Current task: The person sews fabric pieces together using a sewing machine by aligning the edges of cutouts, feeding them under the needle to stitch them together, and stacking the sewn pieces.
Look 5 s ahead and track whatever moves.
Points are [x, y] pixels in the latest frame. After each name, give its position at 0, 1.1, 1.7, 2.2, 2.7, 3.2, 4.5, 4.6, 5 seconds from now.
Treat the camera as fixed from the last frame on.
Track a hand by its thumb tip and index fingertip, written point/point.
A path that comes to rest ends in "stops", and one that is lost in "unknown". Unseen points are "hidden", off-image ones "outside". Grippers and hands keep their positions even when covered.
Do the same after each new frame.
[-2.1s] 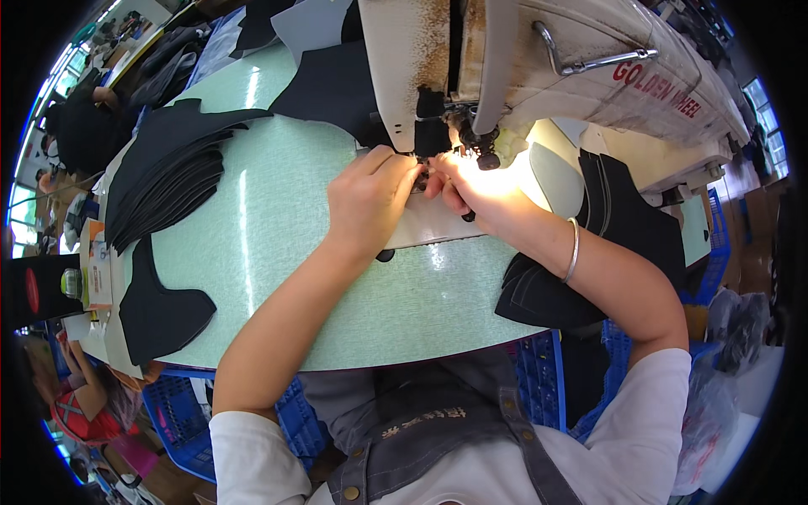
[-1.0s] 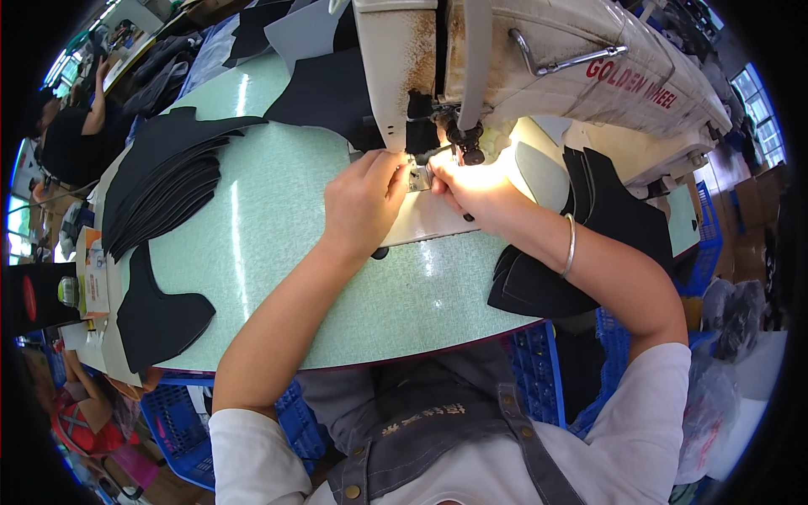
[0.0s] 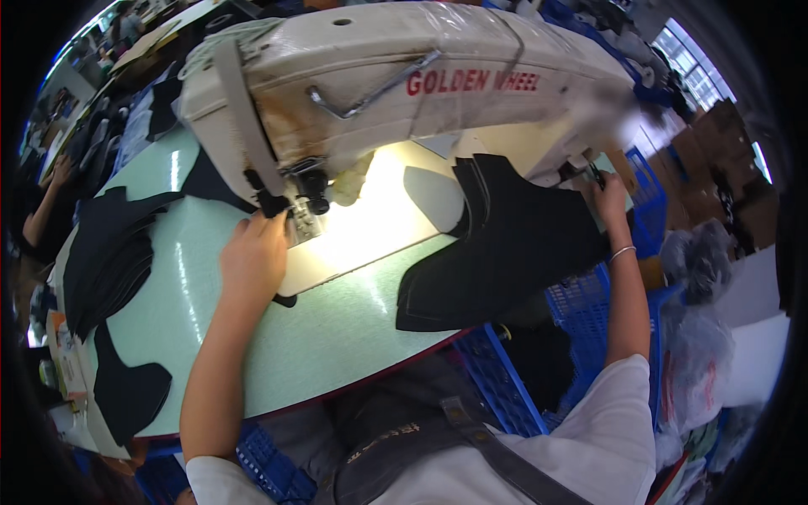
joined black fabric panel: [212, 181] [197, 189] [202, 180] [203, 181] [207, 179] [208, 175] [212, 176] stops
left hand: [280, 231]/[281, 211] [288, 251]/[294, 226] [287, 234]/[285, 200] [301, 241]/[301, 211] [287, 248]/[295, 226] stops
right hand: [593, 184]/[600, 175] [379, 217]/[344, 209] [372, 214]/[340, 198] [388, 216]/[357, 203] [369, 218]/[346, 208] [363, 225]/[343, 220] [360, 224]/[346, 217] [358, 225]/[344, 218] [366, 226]/[356, 221]

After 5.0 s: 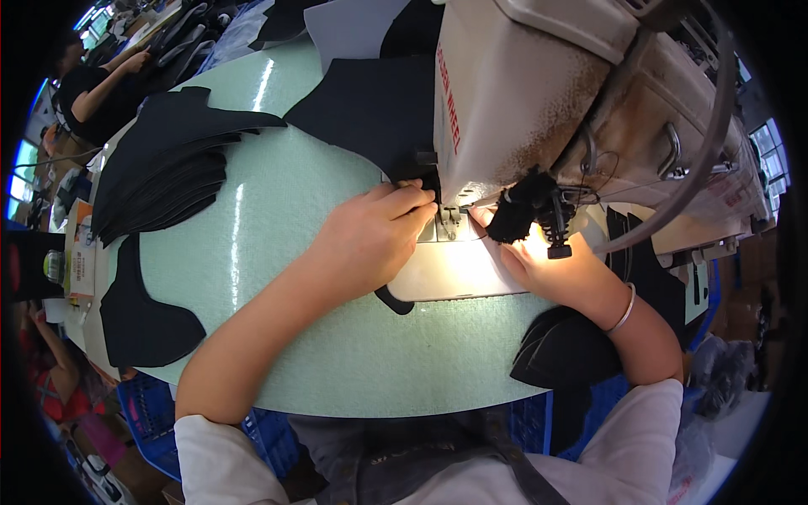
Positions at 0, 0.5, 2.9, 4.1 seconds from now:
black fabric cutout with grey backing: [141, 323] [141, 323] [291, 294] [383, 307]
black fabric cutout with grey backing: [583, 343] [583, 343] [615, 322] [553, 299]
left hand: [405, 236]/[427, 210] [408, 234]/[428, 203] [348, 383]/[366, 313] [400, 335]/[416, 310]
right hand: [507, 244]/[498, 233] [504, 245]/[479, 217] [614, 352]/[635, 298] [493, 306]/[478, 263]

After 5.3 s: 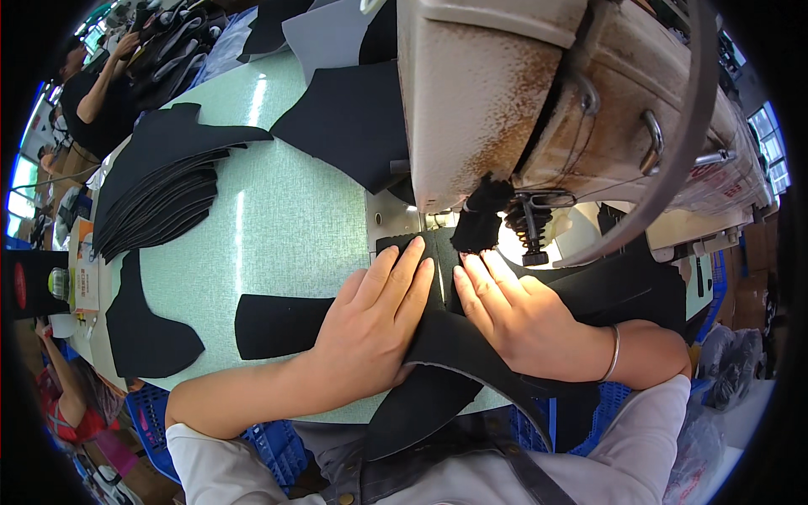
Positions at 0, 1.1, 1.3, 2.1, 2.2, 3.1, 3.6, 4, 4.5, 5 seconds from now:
black fabric cutout with grey backing: [379, 316] [374, 301] [377, 297] [365, 269] [364, 262] [366, 232] [360, 219] [367, 193] [369, 181] [368, 177]
black fabric cutout with grey backing: [530, 309] [511, 296] [514, 292] [502, 281] [506, 276] [486, 268] [476, 257] [482, 265] [478, 263] [463, 245]
left hand: [414, 349]/[425, 267] [416, 329]/[434, 253] [408, 328]/[433, 256] [378, 329]/[433, 274] [372, 327]/[432, 279] [352, 293]/[414, 272] [383, 293]/[431, 261] [370, 275]/[430, 261] [372, 275]/[415, 255] [400, 293]/[425, 266]
right hand: [487, 320]/[467, 274] [486, 307]/[461, 257] [487, 301]/[463, 253] [493, 286]/[459, 250] [493, 288]/[459, 254] [503, 285]/[481, 267] [495, 280]/[463, 251] [495, 253]/[490, 232] [503, 250]/[491, 235] [497, 288]/[471, 259]

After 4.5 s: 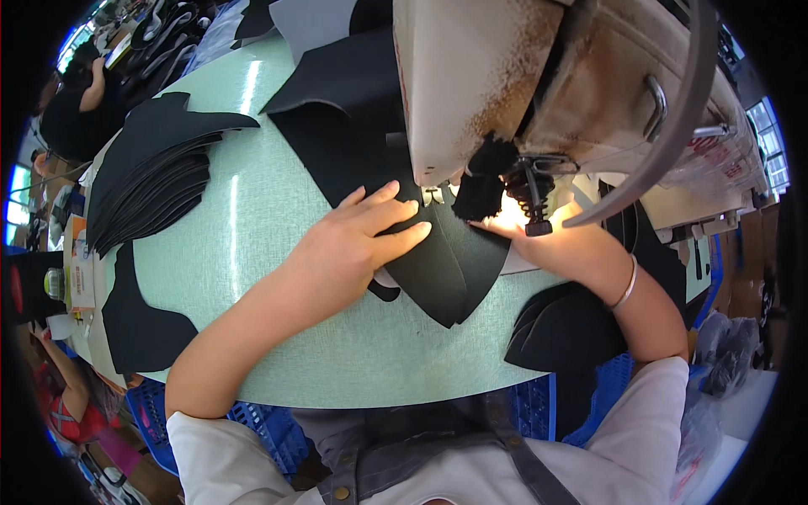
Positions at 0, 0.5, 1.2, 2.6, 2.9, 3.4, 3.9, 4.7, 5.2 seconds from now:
joined black fabric panel: [341, 76] [341, 76] [341, 76] [341, 76] [341, 76] [341, 76] outside outside outside
black fabric cutout with grey backing: [364, 158] [362, 154] [360, 133] [351, 120] [349, 123] [322, 95] [384, 67] [337, 65] [337, 65]
black fabric cutout with grey backing: [477, 240] [462, 221] [457, 203] [445, 191] [422, 151] [376, 81] [428, 38] [412, 15] [412, 15]
black fabric cutout with grey backing: [587, 322] [587, 322] [587, 322] [587, 322] [587, 322] [587, 322] [587, 322] [587, 322] [610, 310]
left hand: [368, 256]/[411, 234] [397, 273]/[422, 245] [399, 259]/[420, 233] [390, 239]/[414, 210] [395, 242]/[408, 197] [341, 158]/[342, 109] [420, 43]/outside [317, 105]/[324, 78] [174, 355]/[144, 319]
right hand: [501, 228]/[489, 213] [496, 267]/[469, 237] [488, 256]/[457, 230] [491, 224]/[447, 197] [490, 222]/[449, 181] [532, 209]/[545, 214] [538, 98]/[538, 89] [587, 189]/[582, 158] [617, 343]/[623, 285]

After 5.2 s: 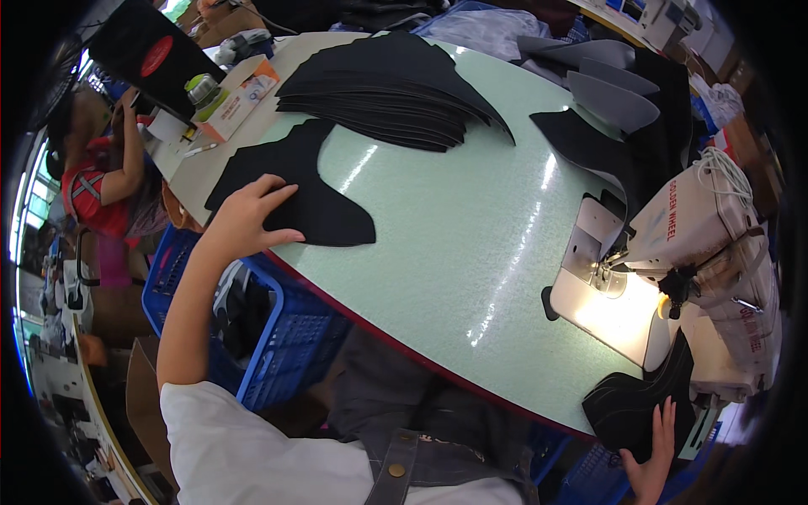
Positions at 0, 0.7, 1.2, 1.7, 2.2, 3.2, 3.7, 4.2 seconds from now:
black fabric cutout with grey backing: [293, 192] [243, 160] [506, 276] [531, 309] [542, 316] [541, 310] [540, 305] [546, 283]
black fabric cutout with grey backing: [646, 410] [674, 412] [651, 371] [640, 363] [635, 361] [633, 351] [632, 344] [629, 327]
left hand: [296, 238]/[291, 189] [225, 168]/[226, 159] [460, 314]/[530, 280] [524, 348]/[547, 326] [526, 342]/[577, 310] [541, 331]/[575, 299] unknown
right hand: [626, 448]/[655, 405] [658, 436]/[684, 404] [601, 368]/[602, 351] [583, 356]/[591, 337] [584, 360]/[592, 326] [585, 353]/[592, 319] stops

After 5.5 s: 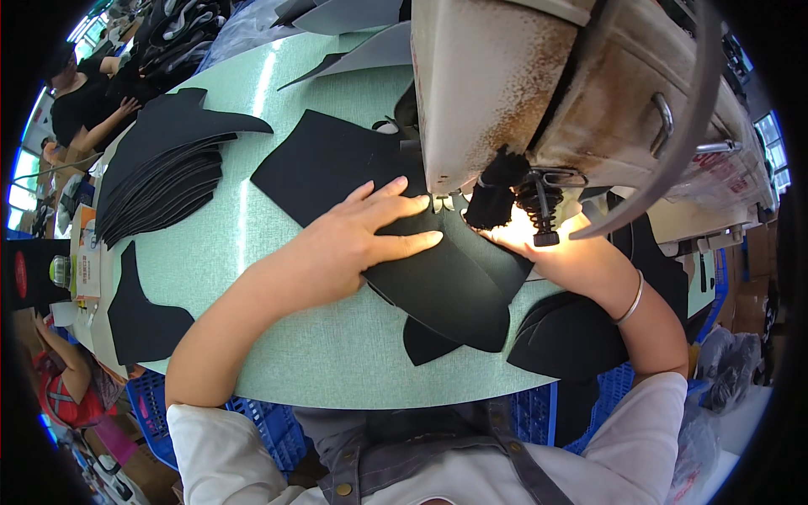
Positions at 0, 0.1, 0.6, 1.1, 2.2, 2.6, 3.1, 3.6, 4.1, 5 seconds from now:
black fabric cutout with grey backing: [372, 202] [372, 197] [377, 179] [380, 174] [381, 146] [381, 124] [385, 117] [383, 113] [378, 106] [353, 96]
black fabric cutout with grey backing: [495, 259] [495, 256] [487, 256] [476, 251] [463, 227] [463, 222] [465, 212] [458, 203] [460, 190] hidden
left hand: [357, 263]/[426, 238] [372, 270]/[443, 243] [369, 268]/[424, 255] [376, 278]/[425, 253] [405, 275]/[426, 253] [401, 253]/[421, 232] [391, 238]/[419, 220] [391, 235]/[419, 220] [405, 240]/[422, 202] [182, 363]/[147, 316]
right hand: [503, 241]/[506, 234] [504, 246]/[505, 235] [496, 251]/[490, 233] [498, 270]/[489, 253] [493, 278]/[468, 253] [499, 247]/[469, 226] [500, 231]/[460, 214] [505, 233]/[458, 211] [498, 234]/[455, 198] [597, 374]/[615, 298]

